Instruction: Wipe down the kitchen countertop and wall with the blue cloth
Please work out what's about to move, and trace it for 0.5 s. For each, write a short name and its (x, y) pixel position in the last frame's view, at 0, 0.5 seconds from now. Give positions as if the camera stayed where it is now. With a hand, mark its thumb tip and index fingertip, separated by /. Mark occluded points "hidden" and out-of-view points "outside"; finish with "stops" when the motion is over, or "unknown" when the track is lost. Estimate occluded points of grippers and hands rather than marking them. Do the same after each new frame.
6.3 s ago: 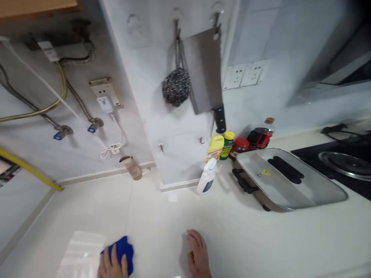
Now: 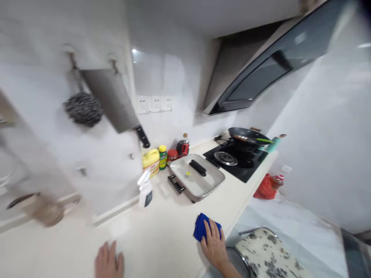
blue cloth: (206, 229) outside
left hand: (120, 256)/(116, 245) outside
right hand: (205, 237)/(205, 220) outside/(145, 267)

